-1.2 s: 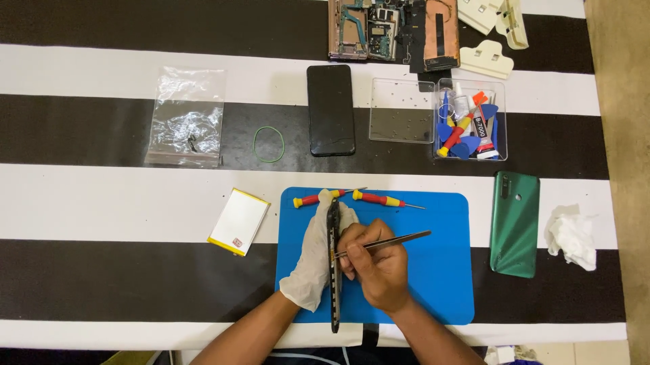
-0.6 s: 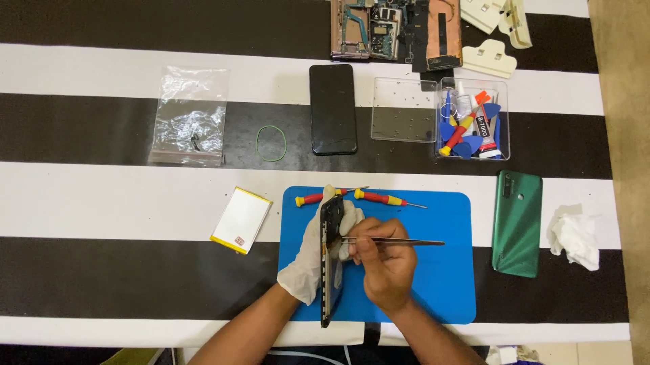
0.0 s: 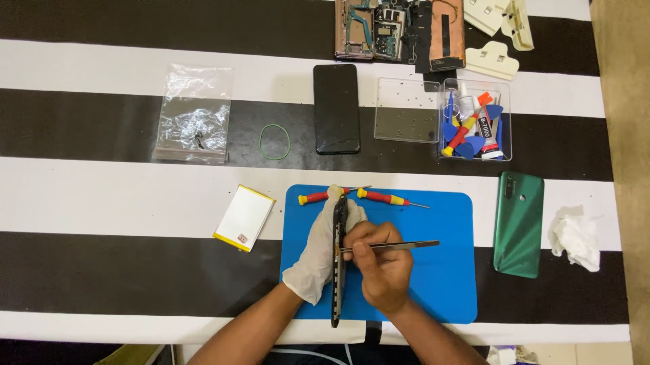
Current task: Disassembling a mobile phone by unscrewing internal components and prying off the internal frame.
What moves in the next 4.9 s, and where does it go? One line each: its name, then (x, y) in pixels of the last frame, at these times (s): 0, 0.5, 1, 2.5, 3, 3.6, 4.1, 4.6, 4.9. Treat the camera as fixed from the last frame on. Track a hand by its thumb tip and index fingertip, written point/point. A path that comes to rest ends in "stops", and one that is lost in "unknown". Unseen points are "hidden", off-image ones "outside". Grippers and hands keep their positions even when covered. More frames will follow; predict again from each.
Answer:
metal tweezers: (391, 246) (391, 241) (393, 240) (385, 288) (389, 289) (390, 295) stops
left hand: (338, 189)/(347, 227) (338, 188)/(348, 225) (337, 189)/(347, 223) (311, 205)/(316, 214) (328, 189)/(343, 215) stops
right hand: (356, 244)/(361, 248) (359, 240)/(361, 247) (362, 239)/(366, 247) (353, 262)/(355, 272) (356, 264)/(365, 271) (356, 265)/(358, 273) (351, 267)/(357, 274) (354, 270)/(366, 269) (352, 266)/(360, 270)

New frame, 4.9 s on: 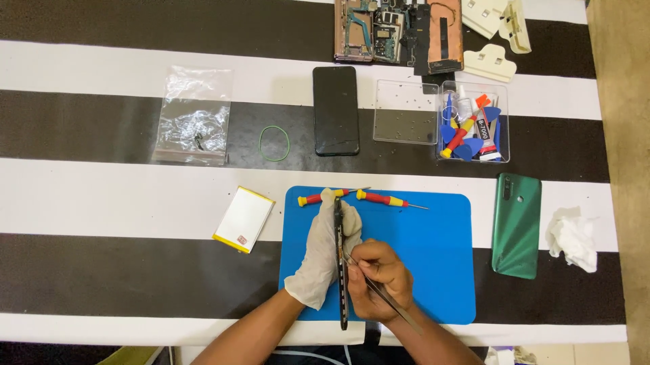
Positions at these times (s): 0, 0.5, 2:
metal tweezers: (386, 296) (389, 294) (454, 250)
left hand: (329, 192)/(344, 216) (324, 193)/(340, 204) (348, 226)/(334, 211)
right hand: (352, 268)/(360, 272) (353, 266)/(356, 273) (436, 282)/(440, 264)

